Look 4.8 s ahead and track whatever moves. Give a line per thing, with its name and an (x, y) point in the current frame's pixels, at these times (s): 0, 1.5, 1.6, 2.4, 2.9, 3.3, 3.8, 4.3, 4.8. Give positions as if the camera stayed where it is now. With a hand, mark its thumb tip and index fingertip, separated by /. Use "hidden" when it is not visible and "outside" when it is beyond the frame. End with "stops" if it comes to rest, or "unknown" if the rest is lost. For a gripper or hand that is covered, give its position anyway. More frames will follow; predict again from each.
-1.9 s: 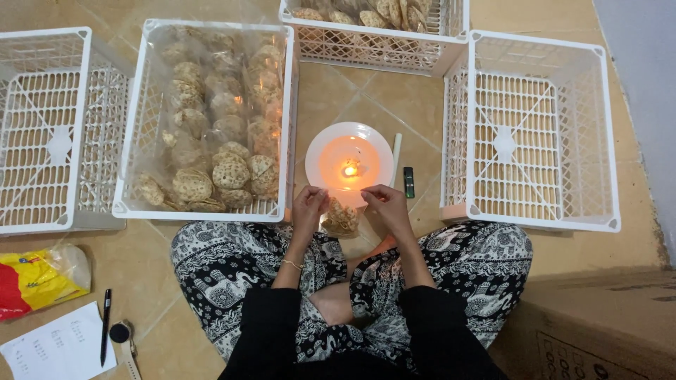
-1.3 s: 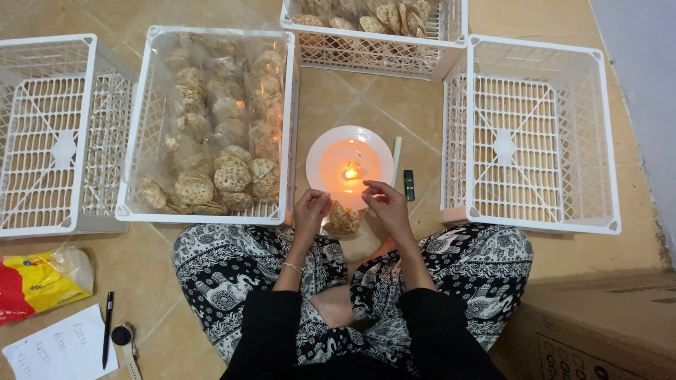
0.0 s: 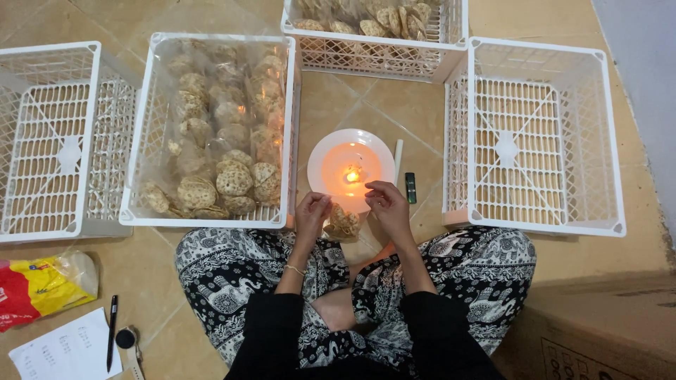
right hand: (366, 200)/(367, 184) (366, 194)/(367, 189) (367, 194)/(368, 189) (387, 180)/(381, 192) (368, 189)/(368, 184) (365, 189)/(365, 188) (369, 187)/(371, 189) stops

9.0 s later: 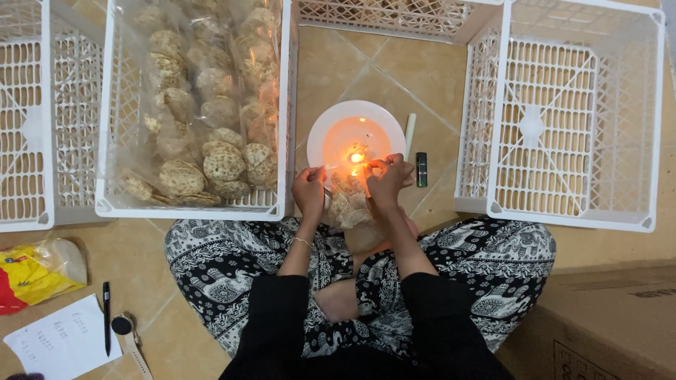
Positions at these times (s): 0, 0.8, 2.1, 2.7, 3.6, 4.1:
small clear plastic bag of chips: (346, 198) (345, 199) (341, 206) (341, 210) stops
left hand: (323, 169)/(326, 173) (324, 172)/(325, 175) (322, 175)/(323, 179) (325, 178)/(324, 181) (330, 182)/(329, 182) (331, 182)/(330, 182)
right hand: (368, 168)/(372, 174) (370, 170)/(371, 175) (364, 176)/(366, 164) (362, 182)/(365, 169) (370, 186)/(364, 176) (363, 186)/(363, 175)

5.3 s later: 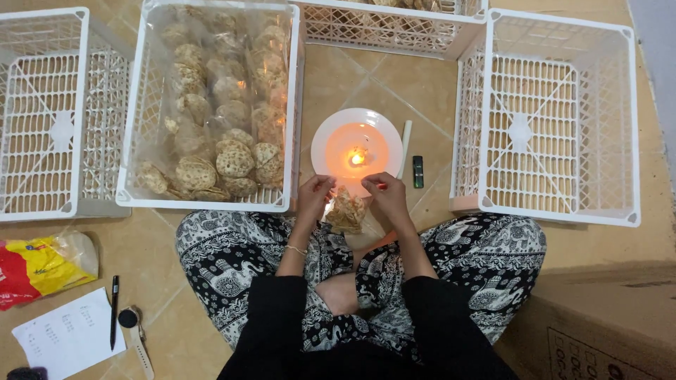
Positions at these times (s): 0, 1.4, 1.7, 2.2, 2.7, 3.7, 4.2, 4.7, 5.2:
small clear plastic bag of chips: (346, 208) (349, 202) (352, 201) (354, 201) stops
right hand: (361, 182)/(363, 177) (371, 173)/(372, 173) (375, 170)/(375, 173) stops

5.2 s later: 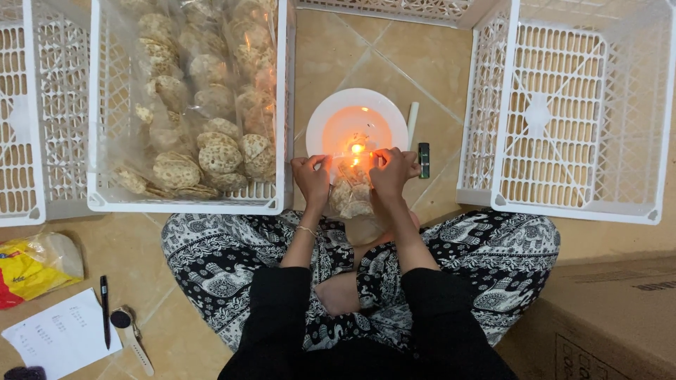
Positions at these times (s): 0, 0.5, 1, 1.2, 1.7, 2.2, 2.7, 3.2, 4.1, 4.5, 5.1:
small clear plastic bag of chips: (352, 189) (352, 189) (354, 191) (355, 191) (351, 195) (352, 196) (354, 198) stops
left hand: (330, 159)/(327, 163) (331, 157)/(328, 162) (332, 156)/(330, 163) (333, 159)/(329, 164) (331, 162)/(331, 164) (334, 169)/(334, 168) (335, 173)/(336, 173) stops
right hand: (374, 157)/(374, 161) (374, 156)/(375, 162) (376, 159)/(376, 162) (378, 158)/(378, 162) (375, 165)/(375, 165) (372, 171)/(374, 156) (376, 175)/(376, 162) (374, 177)/(374, 164) (372, 181)/(372, 164) (369, 180)/(373, 163) (372, 175)/(372, 172)

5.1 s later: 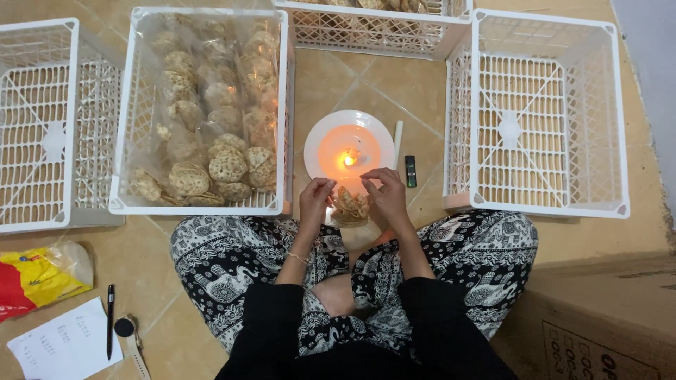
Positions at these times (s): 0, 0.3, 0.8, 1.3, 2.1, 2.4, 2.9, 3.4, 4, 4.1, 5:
right hand: (363, 179)/(362, 177) (367, 178)/(367, 174) (370, 168)/(371, 170) (370, 163)/(373, 170) (371, 165)/(371, 168) (370, 166)/(371, 168) (373, 166)/(372, 167) (374, 168)/(375, 169) (377, 165)/(378, 170) (377, 165)/(379, 170) (372, 168)/(374, 172)

